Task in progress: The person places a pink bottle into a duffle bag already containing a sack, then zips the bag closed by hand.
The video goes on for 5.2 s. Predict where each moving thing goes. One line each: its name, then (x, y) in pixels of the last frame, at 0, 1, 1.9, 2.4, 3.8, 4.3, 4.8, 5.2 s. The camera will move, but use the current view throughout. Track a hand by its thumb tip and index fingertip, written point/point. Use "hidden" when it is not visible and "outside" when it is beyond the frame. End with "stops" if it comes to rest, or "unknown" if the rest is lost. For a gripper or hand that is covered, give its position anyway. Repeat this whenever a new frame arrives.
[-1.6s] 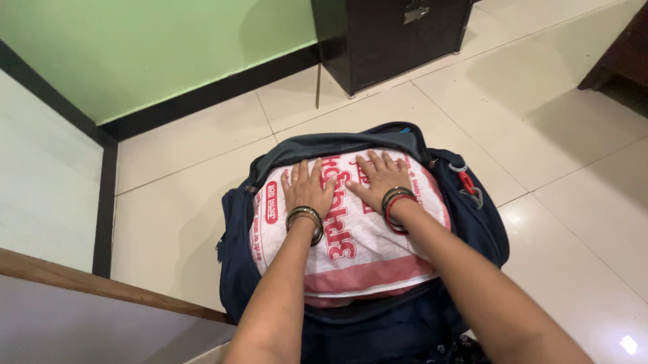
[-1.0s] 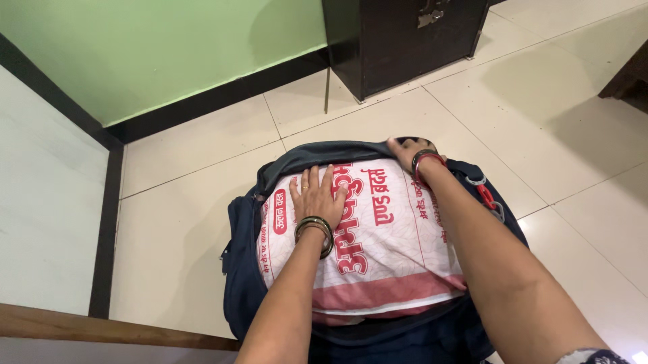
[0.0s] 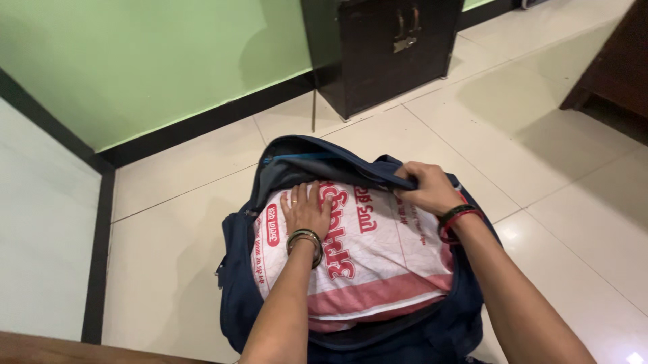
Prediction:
navy blue duffle bag: (354, 258) (362, 264) (368, 261) (367, 273) (366, 279) (364, 272) stops
left hand: (329, 196)/(315, 181) (326, 202)/(311, 190) (336, 244)/(321, 214) (345, 294)/(329, 264) (359, 277)/(357, 275) (358, 284)/(357, 282) (360, 287)/(358, 285) (357, 294)/(359, 290)
right hand: (399, 194)/(397, 186) (343, 213)/(363, 181) (348, 204)/(354, 182) (371, 265)/(351, 242) (378, 284)/(379, 281) (380, 305)/(379, 298) (407, 293)/(406, 289) (429, 292)/(422, 280)

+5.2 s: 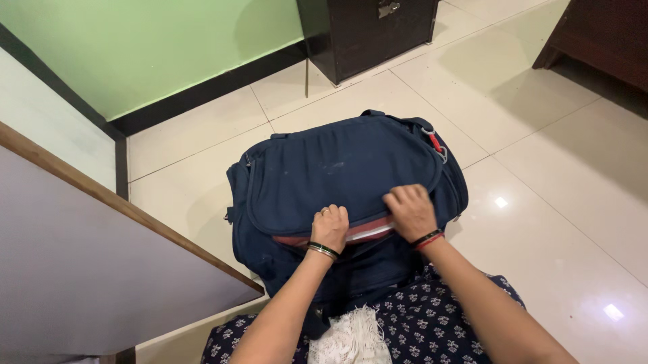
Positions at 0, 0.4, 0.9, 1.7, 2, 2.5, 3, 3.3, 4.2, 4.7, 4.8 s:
left hand: (337, 223)/(339, 218) (334, 226)/(333, 218) (371, 241)/(352, 195) (368, 227)/(356, 215) (358, 258)/(361, 240) (357, 186)/(348, 160) (347, 178)/(333, 155) (346, 178)/(333, 155) (296, 172)/(282, 153) (261, 171)/(244, 160) (246, 167)/(235, 167)
right hand: (392, 210)/(386, 199) (380, 216)/(367, 203) (358, 185)/(355, 182) (355, 214)/(354, 210) (364, 225)/(357, 214) (373, 183)/(376, 157) (364, 175)/(374, 149) (348, 162)/(354, 139) (343, 162)/(350, 134) (382, 141)/(396, 126) (401, 141)/(406, 134)

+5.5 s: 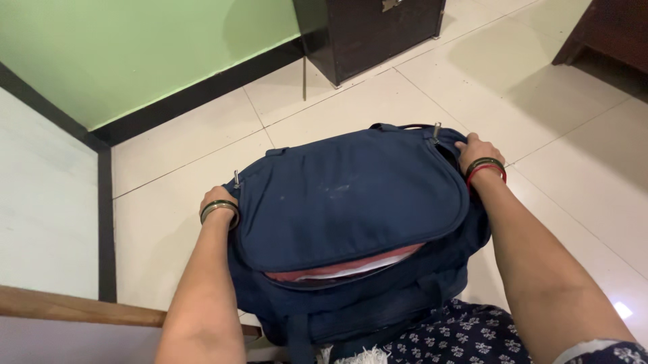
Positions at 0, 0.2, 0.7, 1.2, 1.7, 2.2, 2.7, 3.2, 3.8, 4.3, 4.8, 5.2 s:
left hand: (231, 198)/(227, 199) (228, 198)/(220, 195) (220, 204)/(216, 198) (239, 169)/(232, 158) (426, 173)/(416, 147) (427, 175)/(421, 154) (411, 147)/(406, 134) (427, 134)/(414, 138) stops
right hand: (459, 141)/(471, 145) (456, 141)/(469, 147) (459, 155)/(474, 161) (439, 140)/(437, 130) (430, 148)/(429, 145) (438, 151)/(438, 153) (437, 150)/(434, 148) (439, 144)/(433, 141) (440, 148)/(433, 151) (450, 167)/(447, 165) (453, 173)/(453, 172) (468, 185)/(463, 183)

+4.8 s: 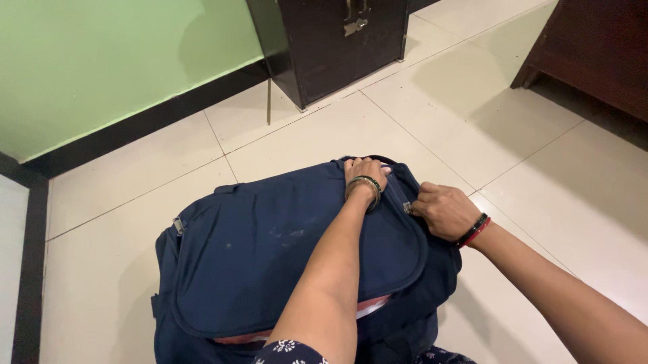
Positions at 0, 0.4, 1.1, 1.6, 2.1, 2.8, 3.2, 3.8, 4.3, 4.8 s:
navy blue duffle bag: (304, 265) (302, 267) (303, 272) (305, 273) (305, 269) (307, 269) (307, 273) (308, 270) (309, 277) (308, 278)
left hand: (387, 166)/(379, 170) (387, 168)/(378, 167) (395, 220)/(409, 208) (397, 212)/(413, 205) (400, 212)/(409, 206) (399, 214)/(408, 209) (398, 215)/(407, 210) (400, 227)/(418, 222) (408, 279)/(410, 283) (412, 277)/(413, 275)
right hand: (416, 213)/(417, 212) (433, 228)/(428, 225) (425, 222)/(418, 215) (436, 219)/(426, 215) (439, 229)/(430, 225) (417, 305)/(422, 302) (406, 310)/(413, 310) (393, 309)/(404, 311) (396, 308)/(402, 306) (395, 310)/(398, 307)

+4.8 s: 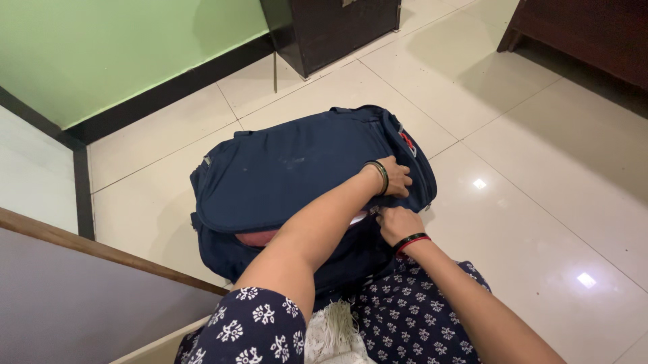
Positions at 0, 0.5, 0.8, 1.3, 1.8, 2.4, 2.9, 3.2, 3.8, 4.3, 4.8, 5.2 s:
left hand: (395, 195)/(396, 196) (395, 190)/(397, 194) (392, 191)/(398, 194) (399, 192)/(400, 193) (398, 190)/(403, 192) (308, 186)/(306, 173) (283, 218)/(267, 216) (290, 225)/(274, 225) (288, 236)/(278, 227) (286, 237)/(282, 236) (285, 233)/(278, 229) (286, 241)/(285, 240)
right hand: (380, 218)/(384, 218) (370, 223)/(369, 223) (359, 225)/(362, 232) (313, 244)/(312, 232) (286, 260)/(288, 250) (293, 237)/(297, 236) (311, 222)/(296, 188) (295, 226)/(293, 192) (300, 231)/(293, 208) (297, 234)/(295, 213) (291, 227)/(291, 220) (294, 229)/(291, 221)

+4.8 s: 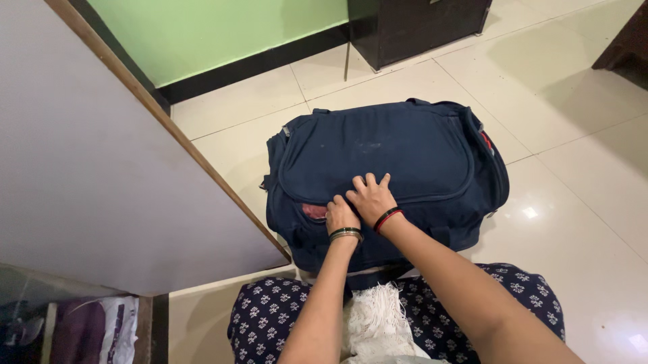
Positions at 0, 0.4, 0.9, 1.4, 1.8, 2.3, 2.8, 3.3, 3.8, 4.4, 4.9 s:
left hand: (346, 208)/(340, 203) (346, 215)/(345, 215) (348, 216)/(346, 214) (345, 216)/(341, 213) (344, 218)/(340, 212) (344, 219)/(340, 213) (348, 217)/(344, 215) (348, 213)/(345, 216) (343, 216)/(342, 218) stops

